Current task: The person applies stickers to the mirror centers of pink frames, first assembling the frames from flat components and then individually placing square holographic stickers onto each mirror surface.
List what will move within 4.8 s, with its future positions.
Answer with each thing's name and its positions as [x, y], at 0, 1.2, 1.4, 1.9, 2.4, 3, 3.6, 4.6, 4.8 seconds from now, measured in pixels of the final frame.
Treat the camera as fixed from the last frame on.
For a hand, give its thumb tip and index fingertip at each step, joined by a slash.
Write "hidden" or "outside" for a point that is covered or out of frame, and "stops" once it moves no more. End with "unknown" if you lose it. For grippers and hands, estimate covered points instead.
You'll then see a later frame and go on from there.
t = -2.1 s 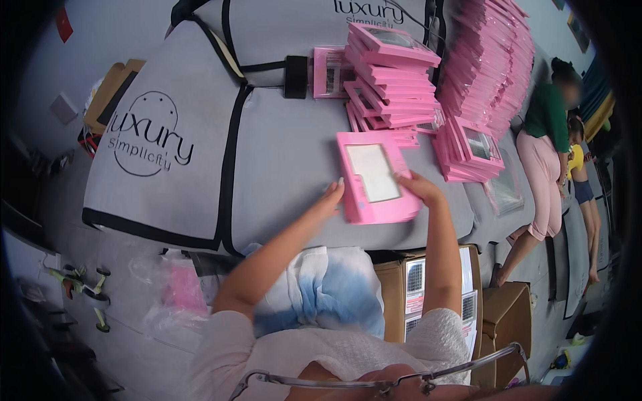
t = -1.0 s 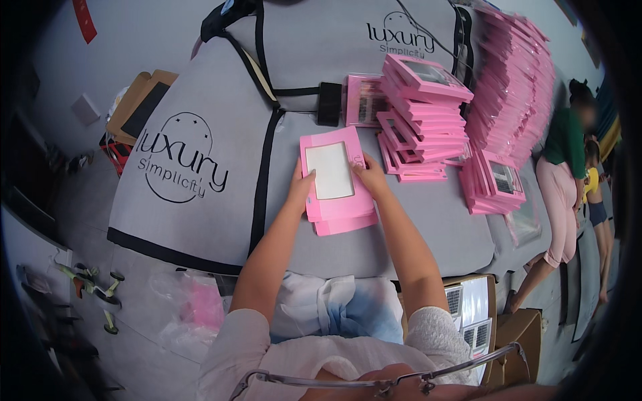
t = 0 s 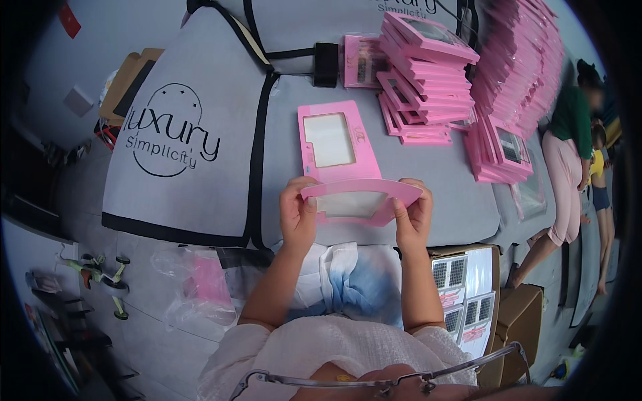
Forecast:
pink window box: [356, 200] [350, 207] [352, 211] [349, 215] [361, 219] [352, 226] [348, 240] [341, 191] [366, 196]
left hand: [316, 201]/[305, 182] [346, 226]/[342, 192] [352, 228]/[349, 194] [347, 223]/[349, 199] [346, 231]/[337, 210] [331, 230]/[330, 215] [336, 238]/[334, 221] [291, 200]/[285, 188] [302, 192]/[303, 185]
right hand: [394, 201]/[406, 187] [371, 219]/[374, 184] [378, 208]/[375, 186] [367, 206]/[357, 180] [384, 230]/[388, 207] [354, 236]/[350, 216] [345, 233]/[351, 223] [414, 222]/[429, 194] [417, 220]/[420, 203]

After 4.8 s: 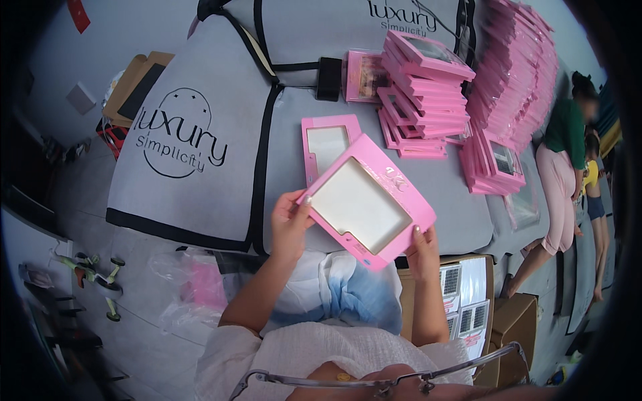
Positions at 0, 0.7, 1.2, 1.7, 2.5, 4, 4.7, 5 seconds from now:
pink window box: [366, 204] [432, 201] stops
pink window box: [330, 140] [336, 159] [350, 207] [354, 213] [349, 219] [340, 238] [348, 240] [345, 242]
left hand: [305, 199]/[306, 193] [314, 172]/[298, 157] [316, 207]/[299, 175] [316, 204]/[319, 197] [337, 232]/[323, 198] [337, 245]/[333, 216] [339, 258]/[333, 222] [335, 258]/[317, 240]
right hand: [414, 228]/[416, 212] [422, 209]/[432, 195] [377, 194]/[398, 165] [396, 196]/[392, 195] [378, 211]/[381, 199] [360, 232]/[347, 210] [368, 229]/[362, 216] [365, 254]/[365, 229]

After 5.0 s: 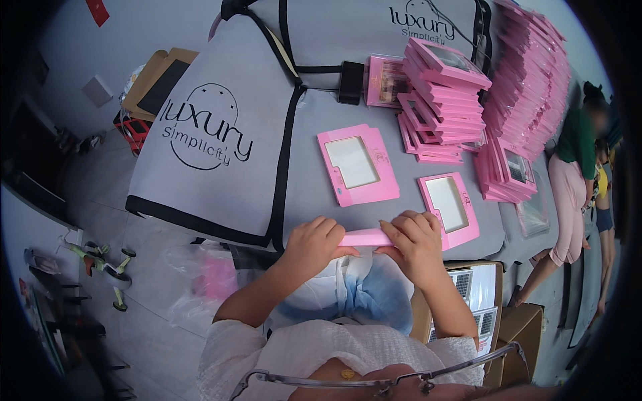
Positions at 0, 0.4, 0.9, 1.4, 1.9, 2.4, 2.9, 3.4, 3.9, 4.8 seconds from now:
pink window box: [365, 239] [374, 235] [354, 244] [353, 246] [378, 247] [371, 224] [444, 204] stops
pink window box: [356, 166] [356, 166] [356, 166] [356, 166] [356, 166] [356, 166] [357, 166] [368, 190] [372, 213] [362, 226]
left hand: [353, 255]/[338, 237] [342, 242]/[342, 223] [335, 246]/[342, 227] [345, 254]/[348, 228] [345, 248]/[346, 232] [331, 226]/[333, 212] [337, 162]/[307, 156] [337, 194]/[323, 162] [332, 199]/[337, 195] [357, 238]/[355, 208]
right hand: [384, 251]/[385, 227] [409, 241]/[415, 225] [357, 254]/[357, 239] [358, 251]/[361, 241] [412, 256]/[416, 241] [408, 236]/[428, 199] [466, 196]/[476, 188] [396, 170]/[411, 144] [411, 201]/[408, 201] [377, 224]/[369, 192]

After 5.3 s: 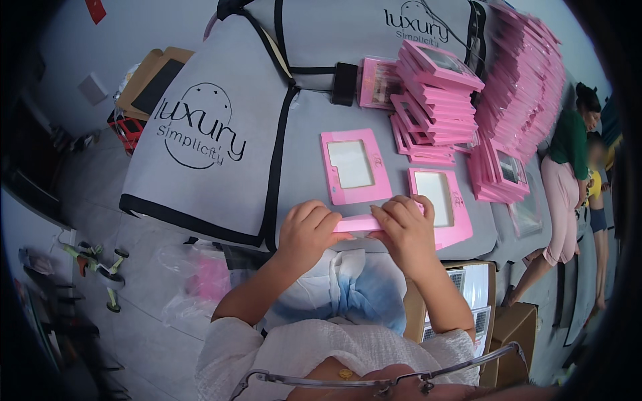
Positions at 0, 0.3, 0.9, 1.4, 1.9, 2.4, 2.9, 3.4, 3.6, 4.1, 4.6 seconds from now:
pink window box: [358, 225] [367, 232] [348, 244] [345, 246] [348, 246] [345, 241] [344, 239] [340, 241] [341, 242] [367, 239] [366, 238]
left hand: [345, 239]/[340, 218] [340, 241]/[338, 224] [327, 244]/[333, 226] [326, 241]/[334, 223] [336, 246]/[346, 236] [335, 245]/[330, 224] [337, 246]/[332, 232] [335, 247]/[332, 232] [338, 248]/[335, 233] [330, 245]/[325, 235] [332, 248]/[328, 243]
right hand: [374, 238]/[378, 211] [397, 241]/[404, 225] [351, 255]/[353, 238] [357, 260]/[356, 246] [361, 259]/[360, 245] [354, 248]/[357, 237] [354, 242]/[361, 236] [349, 242]/[342, 232] [350, 241]/[345, 234] [397, 241]/[402, 227] [399, 228]/[400, 225]

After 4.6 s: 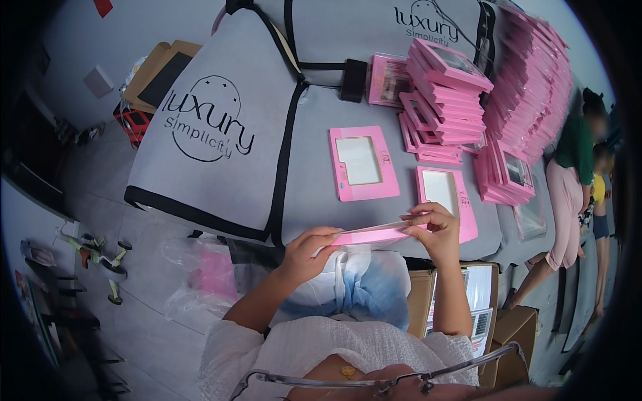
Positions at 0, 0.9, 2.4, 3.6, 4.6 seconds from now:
pink window box: [374, 236] [372, 208] [449, 200] stops
pink window box: [363, 163] [363, 163] [377, 197] [371, 205] [377, 217]
left hand: [339, 244]/[336, 239] [320, 197]/[319, 177] [332, 188]/[333, 178] [361, 219]/[357, 197] [346, 229]/[345, 213]
right hand: [407, 226]/[408, 223] [405, 229]/[417, 202] [410, 196]/[409, 186] [375, 196]/[377, 173] [408, 224]/[410, 211]

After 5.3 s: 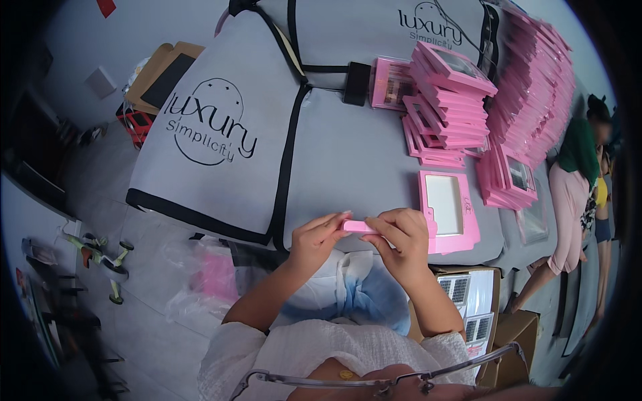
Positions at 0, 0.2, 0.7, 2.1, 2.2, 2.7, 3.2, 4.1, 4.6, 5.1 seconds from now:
pink window box: hidden hidden hidden hidden hidden hidden [382, 144] [389, 168] [383, 172] [390, 158]
pink window box: hidden hidden hidden hidden hidden hidden [379, 155] [387, 181] [381, 183] [388, 171]
pink window box: [448, 209] [448, 209] [448, 209] hidden hidden hidden [381, 170] [389, 191] [383, 192] [390, 179]
pink window box: [364, 228] [359, 232] [367, 234] [447, 209] [450, 210] [426, 207] [374, 197] [381, 208] [377, 211] [383, 204]
left hand: [344, 231]/[347, 212] [341, 233]/[345, 216] [345, 237]/[347, 225] [388, 203]/[386, 205] [408, 205]/[403, 208] [410, 206]/[405, 193] [358, 217]/[346, 177] [367, 217]/[353, 170] [373, 225]/[353, 169] [368, 203]/[352, 162]
right hand: [367, 239]/[370, 221] [364, 240]/[368, 228] [375, 243]/[381, 229] [467, 212]/[476, 202] [469, 209]/[480, 202] [445, 210]/[440, 208] [386, 227]/[406, 184] [398, 223]/[422, 176] [388, 225]/[397, 170] [410, 231]/[454, 162]

